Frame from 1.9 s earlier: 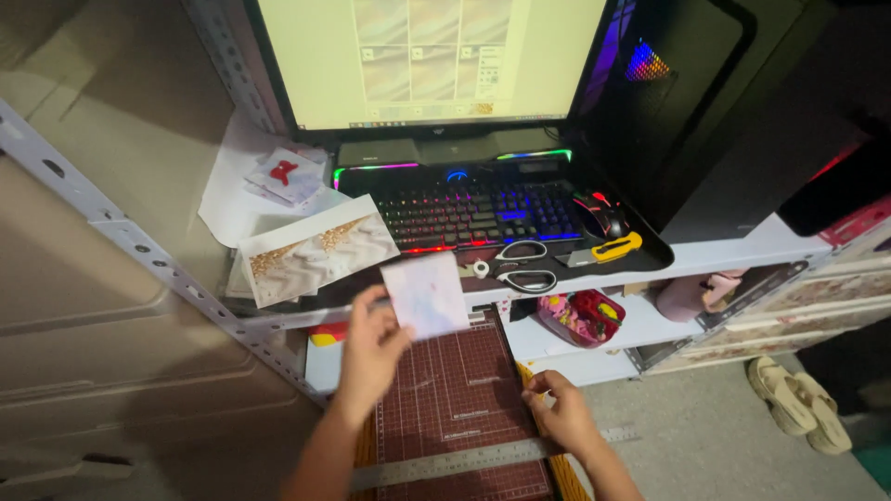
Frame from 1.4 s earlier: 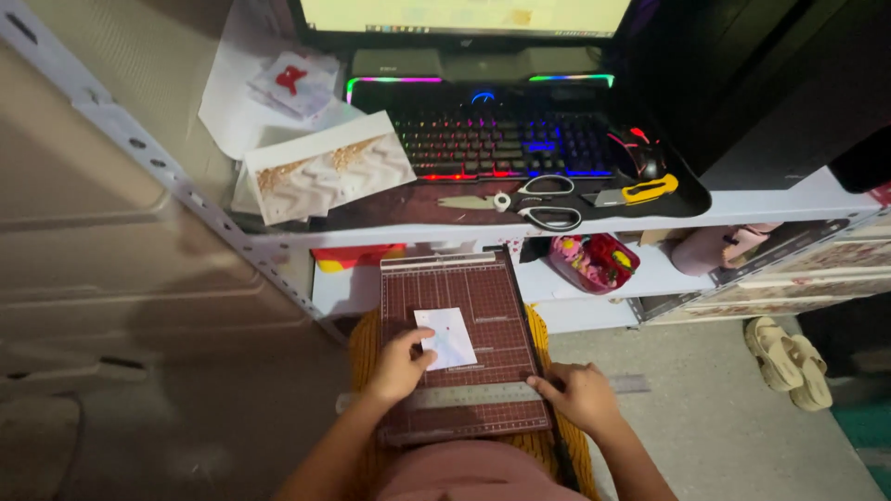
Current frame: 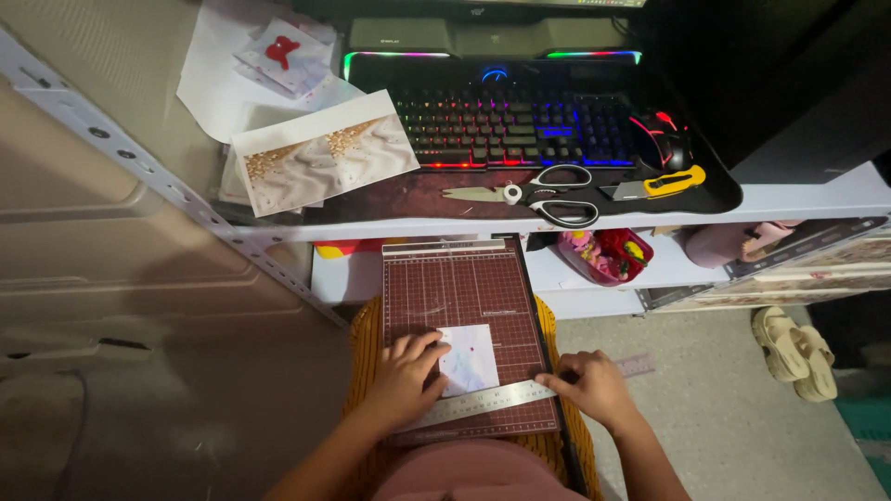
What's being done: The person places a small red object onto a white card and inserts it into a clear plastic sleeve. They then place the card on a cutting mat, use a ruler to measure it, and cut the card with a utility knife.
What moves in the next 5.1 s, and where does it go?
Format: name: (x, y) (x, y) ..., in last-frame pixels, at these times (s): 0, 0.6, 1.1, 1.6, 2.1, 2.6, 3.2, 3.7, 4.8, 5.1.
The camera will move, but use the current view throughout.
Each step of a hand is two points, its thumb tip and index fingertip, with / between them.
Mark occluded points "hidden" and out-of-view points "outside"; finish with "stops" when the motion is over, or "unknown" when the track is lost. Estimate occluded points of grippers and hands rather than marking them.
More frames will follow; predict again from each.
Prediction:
steel ruler: (501, 397) (500, 398) (499, 398) (499, 398) (499, 397) (509, 390) (497, 354) stops
left hand: (447, 377)/(450, 349) (457, 383)/(451, 345) (454, 383)/(450, 345) (454, 383)/(451, 344) (455, 384)/(451, 344) (450, 356)/(448, 348) (446, 358)/(445, 354) (443, 360)/(453, 322) stops
right hand: (538, 378)/(573, 390) (536, 379)/(565, 388) (535, 380)/(564, 387) (535, 379)/(568, 388) (534, 379)/(566, 387) (544, 373)/(570, 380) (533, 346)/(556, 350) stops

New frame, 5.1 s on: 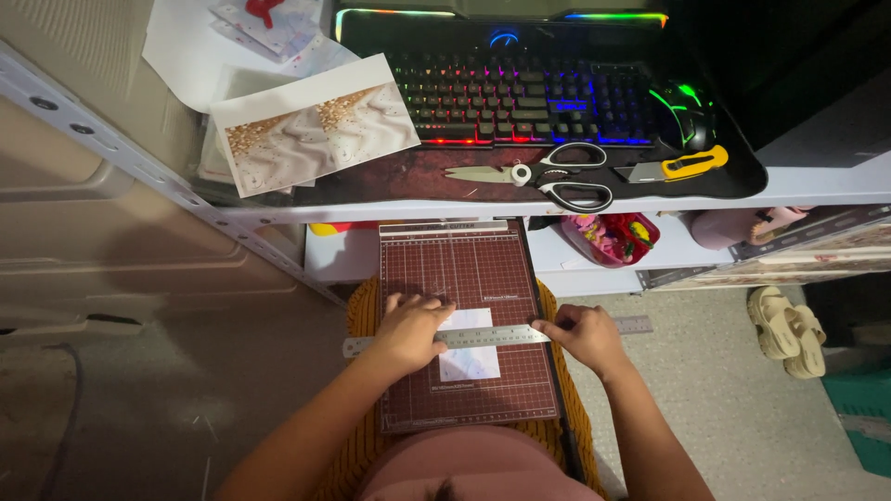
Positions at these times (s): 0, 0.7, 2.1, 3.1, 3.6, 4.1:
left hand: (443, 347)/(451, 309) (443, 347)/(452, 309) (444, 351)/(448, 329) (443, 350)/(447, 329) (443, 349)/(448, 329) (444, 352)/(454, 344)
right hand: (535, 329)/(558, 332) (536, 327)/(559, 332) (537, 328)/(559, 331) (537, 327)/(559, 333) (537, 328)/(559, 332) (521, 336)/(512, 327)

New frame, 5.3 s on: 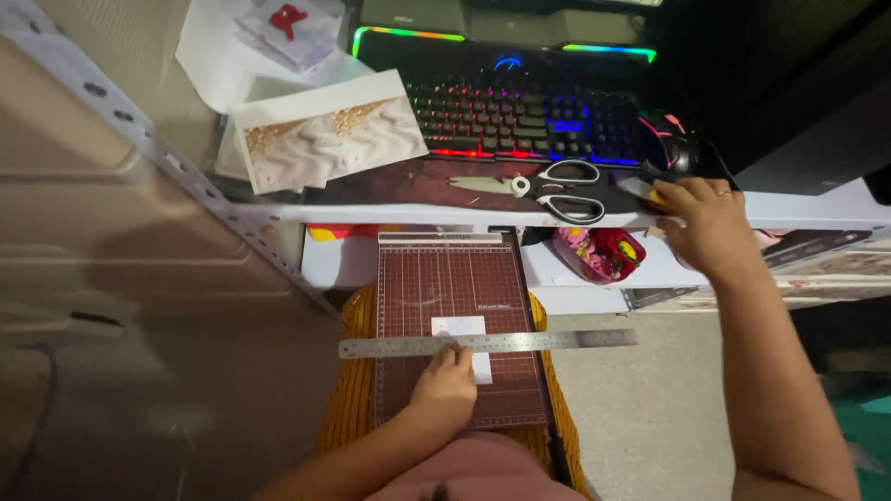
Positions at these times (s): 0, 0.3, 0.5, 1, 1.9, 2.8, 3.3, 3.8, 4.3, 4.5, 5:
yellow utility knife: (654, 196) (689, 215) (577, 288) (478, 321) (473, 320) (473, 321) (474, 322) (486, 327) (496, 326) (501, 324) (664, 182)
left hand: (465, 371)/(466, 355) (462, 373)/(467, 355) (452, 386)/(467, 349) (452, 386)/(464, 357) (455, 388)/(464, 366) (459, 387)/(465, 360) (459, 385)/(465, 358) (457, 383)/(466, 355) stops
right hand: (662, 222)/(658, 180) (692, 232)/(694, 216) (586, 302)/(576, 282) (508, 322)/(472, 310) (494, 321)/(471, 311) (503, 318)/(471, 312) (504, 318)/(474, 312) (523, 320)/(488, 312) (525, 331)/(498, 314) (521, 330)/(502, 313) (700, 193)/(674, 174)

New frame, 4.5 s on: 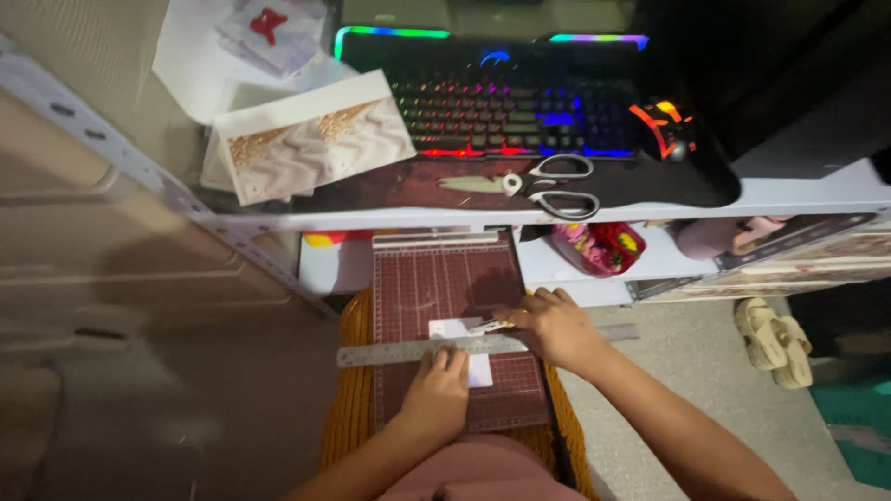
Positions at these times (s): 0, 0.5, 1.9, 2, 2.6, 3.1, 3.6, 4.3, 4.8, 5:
small pastel white card: (465, 352) (465, 352) (459, 369) (456, 373) (458, 363) (450, 350) stops
steel ruler: (489, 345) (490, 344) (510, 363) (511, 370) (564, 373) stops
yellow utility knife: (498, 324) (657, 173) (669, 179) stops
left hand: (456, 387)/(461, 360) (450, 384)/(466, 350) (444, 329)/(411, 276) (443, 330)/(411, 278) (474, 365)/(457, 316) (447, 329)/(446, 318) (444, 330)/(445, 320) (448, 330)/(448, 322) (445, 330)/(449, 317) (465, 357)/(446, 320)
right hand: (518, 331)/(497, 314) (693, 185)/(666, 166) (495, 376)/(494, 358) (493, 384)/(492, 371) (565, 236)/(588, 240) (580, 229)/(585, 216) (585, 232)/(587, 232) (576, 226)/(586, 210) (559, 234)/(580, 214) (567, 250)/(572, 239)

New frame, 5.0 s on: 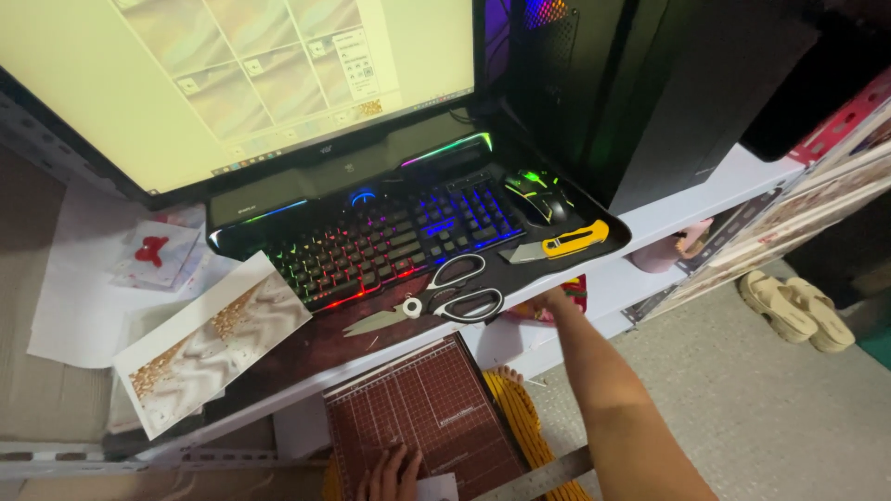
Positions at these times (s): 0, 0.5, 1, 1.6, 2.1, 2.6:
right hand: (529, 315)/(531, 301) (547, 282)/(543, 288) (552, 273)/(544, 272) (535, 293)/(539, 287) (544, 288)/(543, 287) (522, 295)/(533, 279)

